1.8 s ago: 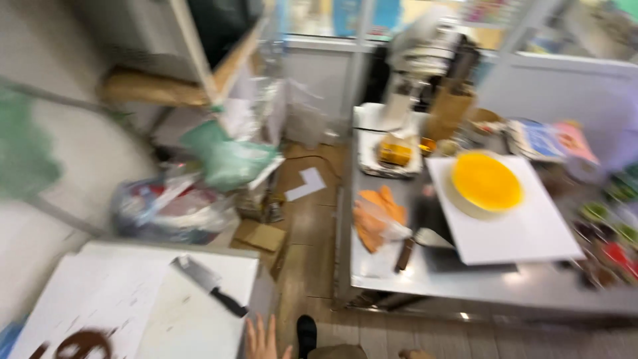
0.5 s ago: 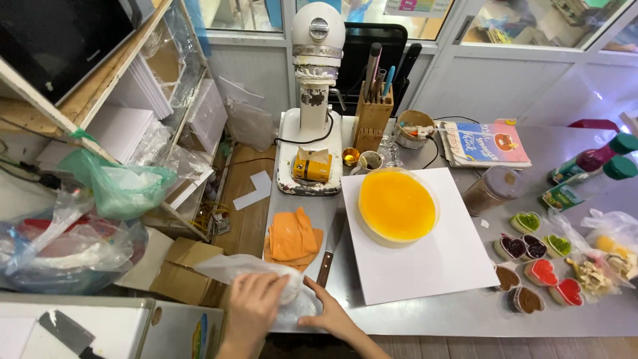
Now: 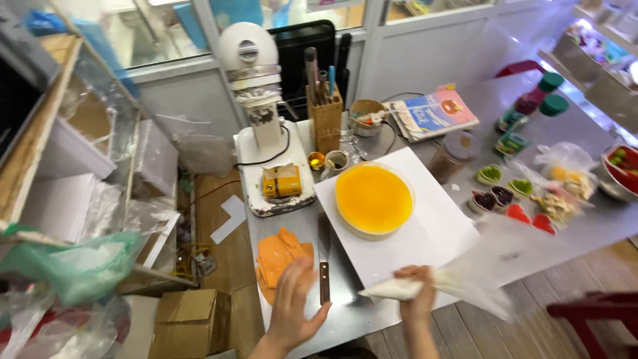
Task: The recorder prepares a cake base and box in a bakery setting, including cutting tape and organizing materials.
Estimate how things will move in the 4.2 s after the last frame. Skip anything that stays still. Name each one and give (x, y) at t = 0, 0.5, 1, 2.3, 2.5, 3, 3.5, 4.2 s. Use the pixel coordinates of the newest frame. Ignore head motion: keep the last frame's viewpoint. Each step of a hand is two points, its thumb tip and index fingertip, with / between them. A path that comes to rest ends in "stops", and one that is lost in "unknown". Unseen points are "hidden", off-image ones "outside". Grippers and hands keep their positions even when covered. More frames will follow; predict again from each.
piping bag with white cream: (424, 285) (425, 210) (431, 194) (469, 218) (466, 238) outside outside outside
round yellow-glazed cake: (374, 200) (352, 207) (354, 203) (392, 214) stops
white square cake board: (401, 224) (377, 239) (384, 229) (405, 235) stops
bright orange cloth: (281, 255) (281, 255) (281, 255) (277, 258) (281, 263) outside stops
darker orange cloth: (269, 288) (269, 288) (269, 288) (269, 297) (270, 296) (316, 346) stops
long spatula with wooden handle: (324, 261) (324, 261) (324, 261) (324, 261) (324, 261) (324, 261) (324, 261) (330, 287)
left hand: (329, 301)/(316, 273) (336, 210)/(317, 198) (330, 204)/(317, 192) (293, 274)/(274, 254) (282, 282)/(278, 264) (357, 349)/(340, 319) outside outside
right hand: (422, 271)/(405, 276) (417, 204)/(399, 192) (418, 195)/(396, 186) (462, 203)/(439, 193) (459, 214)/(435, 203) (350, 313)/(336, 297) (333, 351)/(322, 329) (317, 334)/(328, 299)

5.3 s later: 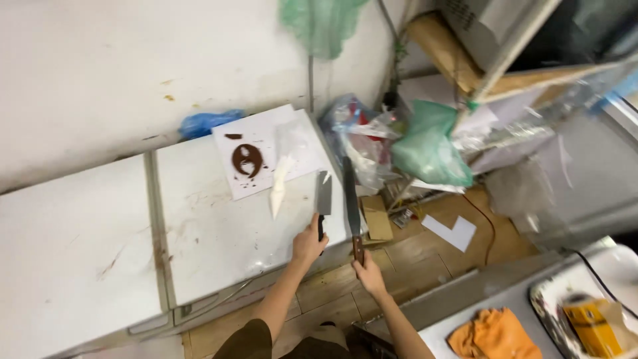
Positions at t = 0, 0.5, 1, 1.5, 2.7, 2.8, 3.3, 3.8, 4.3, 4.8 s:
bright orange cloth: (495, 336) (495, 336) (505, 305) (533, 340) (489, 297) (489, 297) (470, 286) (533, 308) outside (569, 337)
darker orange cloth: (463, 342) (479, 341) (492, 340) (504, 339) (487, 325) stops
long spatula with wooden handle: (354, 214) (333, 218) (350, 155) stops
black-handled cleaver: (323, 204) (304, 200) (318, 148) stops
left hand: (324, 233)/(311, 211) (315, 223)/(299, 204) (345, 285)/(348, 257) (424, 316)/(440, 299) (494, 356)/outside (480, 350)/(470, 353) (428, 288)/(432, 285) (510, 264)/(505, 260) (494, 327)/(515, 322) (509, 278)/(526, 261)
right hand: (352, 260)/(357, 256) (331, 258)/(346, 245) (424, 292)/(454, 278) (428, 325)/(453, 319) outside outside outside outside outside/(545, 355) (509, 297)/(510, 286)

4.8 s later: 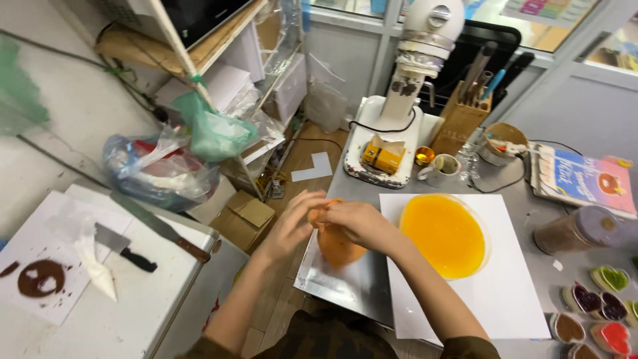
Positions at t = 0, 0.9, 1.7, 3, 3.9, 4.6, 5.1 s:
round yellow-glazed cake: (444, 236) (444, 236) (444, 236) (441, 227) (446, 207) (482, 242) (504, 238)
white square cake board: (461, 271) (461, 271) (461, 271) (455, 259) (460, 241) (493, 240) (498, 222)
bright orange cloth: (337, 237) (323, 221) (364, 257) (559, 301) (486, 291) (544, 317) (454, 301)
left hand: (313, 219)/(317, 196) (236, 201)/(283, 196) (278, 223)/(274, 216) (396, 284)/(378, 255) (387, 261)/(374, 235) (386, 266)/(381, 255) (442, 320)/(437, 291)
right hand: (333, 225)/(325, 219) (403, 203)/(355, 201) (437, 242)/(429, 240) (578, 301)/(573, 288) (456, 289)/(462, 265) (516, 312)/(523, 298) (455, 313)/(456, 295)

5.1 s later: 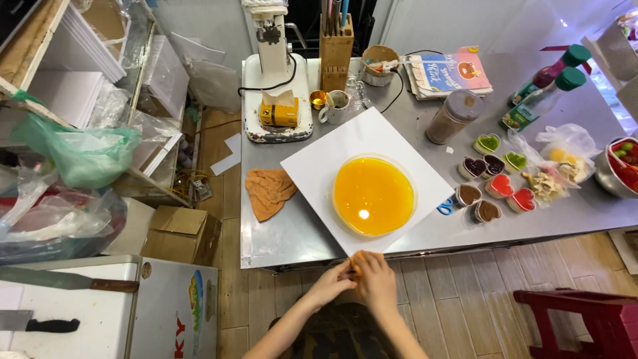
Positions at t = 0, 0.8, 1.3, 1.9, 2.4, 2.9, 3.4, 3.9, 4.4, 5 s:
round yellow-glazed cake: (373, 196) (398, 181) stops
white square cake board: (367, 182) (364, 199) stops
bright orange cloth: (357, 263) (384, 256) (383, 224) (429, 246) (347, 258) (275, 239) (286, 228) stops
left hand: (353, 283)/(349, 256) (338, 285)/(335, 249) (341, 293)/(350, 261) (344, 289)/(344, 255) (335, 265)/(338, 247) (266, 250)/(253, 237) (368, 245)/(375, 231) (385, 233)/(392, 221) (388, 230)/(390, 221) (388, 229)/(390, 228)
right hand: (362, 273)/(360, 256) (385, 250)/(386, 235) (376, 228)/(378, 219) (461, 252)/(448, 234) (356, 274)/(352, 264) (370, 266)/(367, 253) (398, 233)/(396, 221) (408, 234)/(403, 223) (407, 237)/(403, 228) (403, 235)/(400, 226)

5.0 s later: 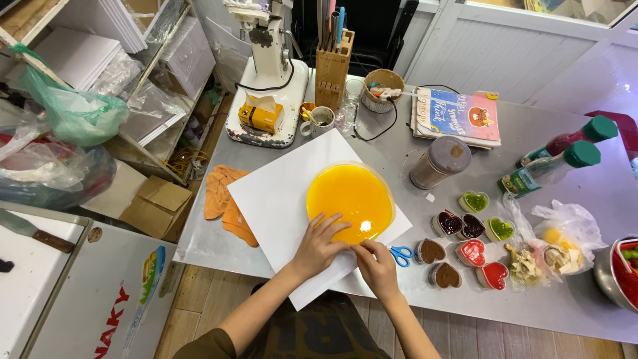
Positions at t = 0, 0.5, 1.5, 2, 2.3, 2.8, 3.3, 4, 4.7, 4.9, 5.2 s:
small blue scissors: (400, 255) (393, 251) (397, 247) (380, 231) (381, 227) (379, 225) (377, 227) (369, 236) (362, 232) (361, 233) (358, 237)
left hand: (341, 246)/(343, 245) (343, 242)/(344, 241) (348, 263)/(345, 238) (356, 265)/(354, 237) (354, 278)/(360, 265) (352, 282)/(349, 280) (351, 281)/(350, 279) (351, 279)/(349, 277) stops
right hand: (358, 254)/(355, 245) (392, 252)/(395, 241) (400, 256)/(402, 246) (384, 240)/(397, 227) (375, 240)/(391, 233) (379, 238)/(390, 230) (375, 241)/(389, 234) (369, 252)/(380, 231) (367, 250)/(373, 229) (366, 252)/(374, 230) (363, 254)/(370, 232)

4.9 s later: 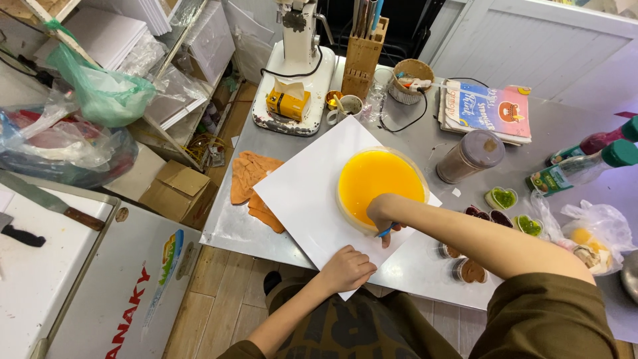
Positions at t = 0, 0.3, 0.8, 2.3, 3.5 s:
round yellow-glazed cake: (382, 188) (382, 188) (382, 188) (355, 232) (319, 218)
white square cake board: (346, 202) (346, 202) (346, 202) (354, 216) (338, 215)
small blue scissors: (385, 231) (381, 235) (382, 230) hidden (418, 219)
clear plastic cake collar strip: hidden hidden hidden (309, 230) (246, 270)
left hand: (372, 274)/(370, 271) (370, 272)/(368, 271) (370, 268)/(368, 266) (308, 245)/(303, 226) (221, 285)/(219, 284)
right hand: (388, 250)/(397, 229) (385, 253)/(393, 231) (393, 242)/(385, 221) (439, 221)/(446, 212) (422, 206)/(421, 199)

